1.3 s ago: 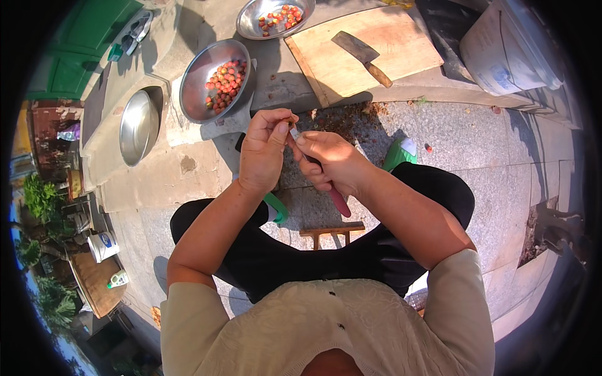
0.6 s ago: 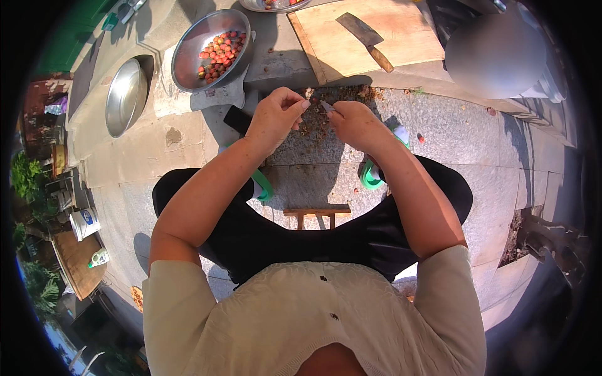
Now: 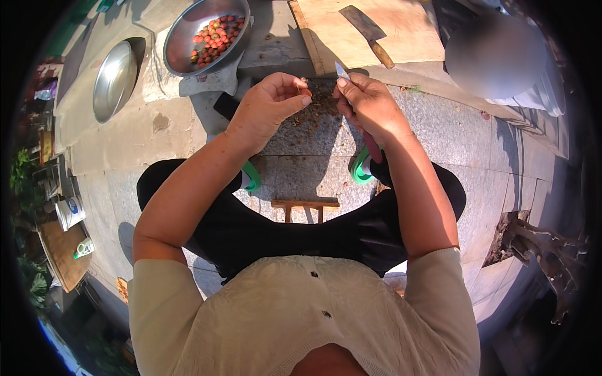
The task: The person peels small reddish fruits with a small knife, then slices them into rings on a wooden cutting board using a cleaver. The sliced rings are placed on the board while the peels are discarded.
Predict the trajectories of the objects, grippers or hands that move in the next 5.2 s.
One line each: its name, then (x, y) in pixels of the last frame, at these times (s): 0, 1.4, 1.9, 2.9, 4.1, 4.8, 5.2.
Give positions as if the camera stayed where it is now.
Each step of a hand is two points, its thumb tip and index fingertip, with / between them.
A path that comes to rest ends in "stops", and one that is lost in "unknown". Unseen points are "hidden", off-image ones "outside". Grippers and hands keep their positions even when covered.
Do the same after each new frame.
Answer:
small red-handled paring knife: (357, 108) (318, 104) (318, 105) (312, 114) (335, 107) (339, 95) (328, 97)
small reddish fruit: (303, 87) (292, 99) (294, 100) (294, 105) (309, 111) (301, 89) (301, 93)
left hand: (305, 95)/(307, 85) (296, 104)/(302, 91) (295, 101)/(305, 92) (294, 102)/(304, 99) (308, 120)/(311, 107) (300, 91)/(304, 86) (301, 95)/(312, 87)
right hand: (337, 77)/(338, 96) (316, 111)/(330, 115) (316, 113)/(327, 116) (307, 118)/(317, 134) (310, 113)/(308, 106) (322, 102)/(326, 100) (304, 100)/(305, 97)

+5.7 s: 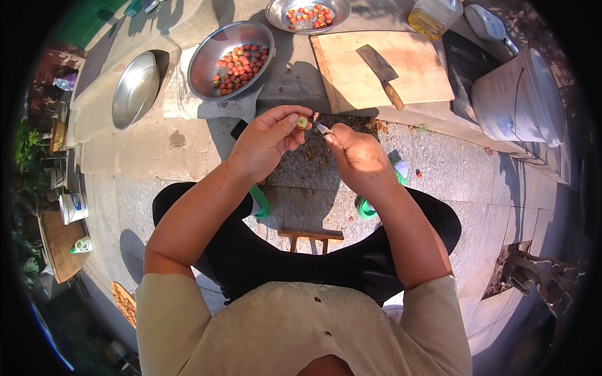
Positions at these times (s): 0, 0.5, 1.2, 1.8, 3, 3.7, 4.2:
small red-handled paring knife: (328, 133) (324, 137) (320, 142) stops
small reddish fruit: (303, 122) (307, 132) (307, 136) (306, 136) (307, 137) (304, 134) (303, 128)
left hand: (294, 115)/(310, 112) (303, 123)/(313, 125) (308, 128)/(313, 133) (307, 122)/(312, 135) (308, 124)/(310, 137) (300, 114)/(312, 134) (295, 113)/(311, 124)
right hand: (327, 140)/(335, 143) (322, 145)/(333, 147) (326, 154)/(329, 151) (314, 151)/(324, 157) (314, 149)/(320, 153) (316, 150)/(325, 152) (315, 150)/(326, 154)

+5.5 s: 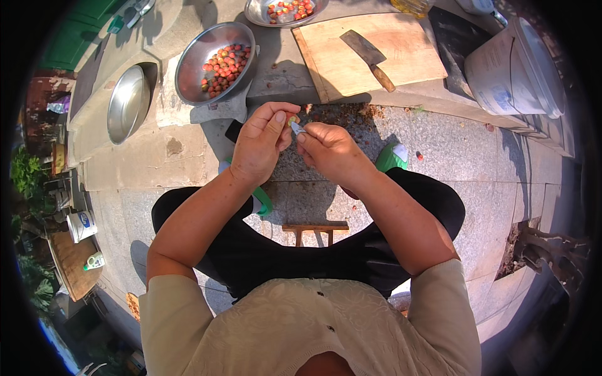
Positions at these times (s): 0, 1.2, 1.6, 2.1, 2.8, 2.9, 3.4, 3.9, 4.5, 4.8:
small red-handled paring knife: (305, 136) (306, 130) (307, 131) (310, 133) (308, 131) (307, 133) (310, 132) (306, 134) (322, 128) (323, 127)
small reddish fruit: (293, 120) (294, 121) (292, 116) (297, 122) (297, 121) (295, 120) (298, 125) (291, 123) (301, 138) (301, 138)
left hand: (282, 111)/(297, 109) (285, 114)/(302, 112) (281, 115)/(293, 103) (292, 125)/(300, 113) (284, 118)/(297, 110) (283, 116)/(297, 109) (293, 125)/(304, 118) (282, 113)/(299, 113) (298, 131)/(308, 124) (298, 130)/(307, 118)
right hand: (294, 136)/(298, 151) (303, 135)/(303, 137) (304, 137)/(306, 143) (303, 135)/(305, 148) (305, 137)/(304, 142) (307, 140)/(311, 145) (310, 138)/(316, 142) (306, 140)/(312, 145) (317, 135)/(323, 139) (321, 132)/(328, 137)

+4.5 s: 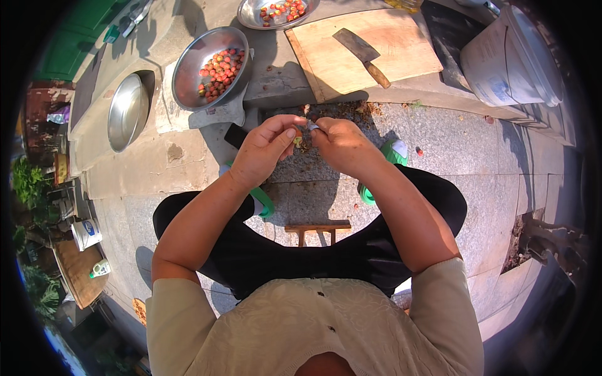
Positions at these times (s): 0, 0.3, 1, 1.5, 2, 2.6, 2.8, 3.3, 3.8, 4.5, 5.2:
small red-handled paring knife: (317, 128) (318, 126) (327, 127) (327, 124) (322, 131) (322, 121) (321, 123) (325, 127) (340, 122) stops
small reddish fruit: (296, 138) (296, 139) (303, 150) (297, 142) (290, 125) (287, 77) (295, 109) (304, 118) (306, 117) (317, 122) (316, 121)
left hand: (293, 131)/(303, 124) (293, 131)/(302, 118) (305, 147)/(314, 122) (295, 136)/(299, 122) (287, 119)/(292, 115) (282, 68)/(292, 73) (292, 99)/(301, 110) (309, 122)/(306, 124) (304, 114)/(307, 120) (316, 125)/(321, 121) (318, 118)/(317, 117)
right hand: (313, 135)/(319, 138) (316, 131)/(324, 137) (330, 134)/(329, 130) (334, 131)/(334, 127) (327, 139)/(331, 136) (325, 128)/(332, 128) (324, 130)/(331, 128) (323, 133)/(331, 128) (340, 130)/(345, 123) (332, 131)/(341, 128) (322, 131)/(325, 129)

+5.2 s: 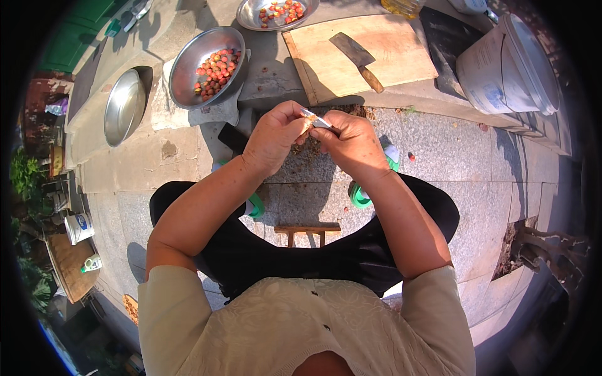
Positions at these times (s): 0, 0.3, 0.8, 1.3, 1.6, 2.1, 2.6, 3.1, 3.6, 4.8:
small red-handled paring knife: (329, 127) (325, 130) (326, 132) (321, 132) (330, 122) (323, 129) (341, 113) (363, 99) (411, 115) (388, 73)
small reddish fruit: (307, 123) (308, 126) (306, 128) (302, 129) (308, 122) (306, 127) (293, 129) hidden hidden hidden
left hand: (308, 120)/(308, 119) (309, 122)/(309, 121) (308, 123)/(309, 122) (302, 123)/(304, 122) (304, 121)/(311, 122) (308, 123)/(308, 125) (299, 128)/(297, 131) (282, 114)/(284, 116) (273, 129)/(272, 126) (296, 76)/(299, 68)
right hand: (312, 133)/(315, 132) (310, 135)/(312, 136) (311, 136)/(313, 138) (308, 134)/(314, 135) (314, 130)/(314, 129) (312, 133)/(318, 133) (328, 114)/(342, 120) (343, 98)/(351, 105) (392, 68)/(393, 81) (385, 80)/(389, 74)

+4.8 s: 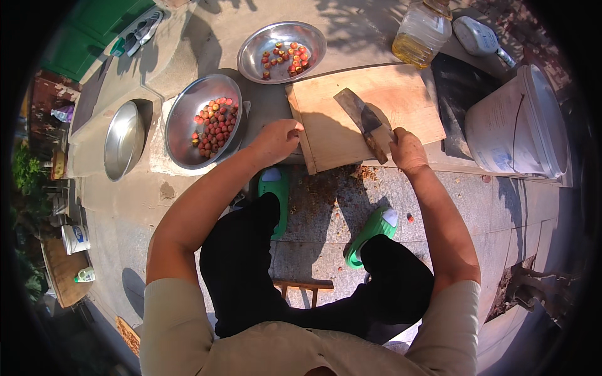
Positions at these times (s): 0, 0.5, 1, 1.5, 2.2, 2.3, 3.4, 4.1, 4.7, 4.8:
small red-handled paring knife: (393, 137) (395, 119) (399, 124) stops
cleaver with wooden handle: (362, 120) (362, 120) (360, 114) (353, 117) (342, 118) (341, 116) (335, 109) stops
small reddish fruit: hidden hidden (291, 72) (328, 124) stops
left hand: (295, 140)/(300, 130) (284, 75)/(284, 70) (291, 77)/(289, 73) (328, 129)/(329, 118) (332, 129)/(332, 123) stops
right hand: (389, 143)/(394, 136) (386, 137)/(387, 129) (370, 154)/(376, 137) (363, 154)/(367, 143) (358, 157)/(360, 148) (357, 156)/(360, 147) (351, 144)/(358, 145) (357, 154)/(362, 147) (353, 144)/(356, 142) (356, 148)/(357, 144)

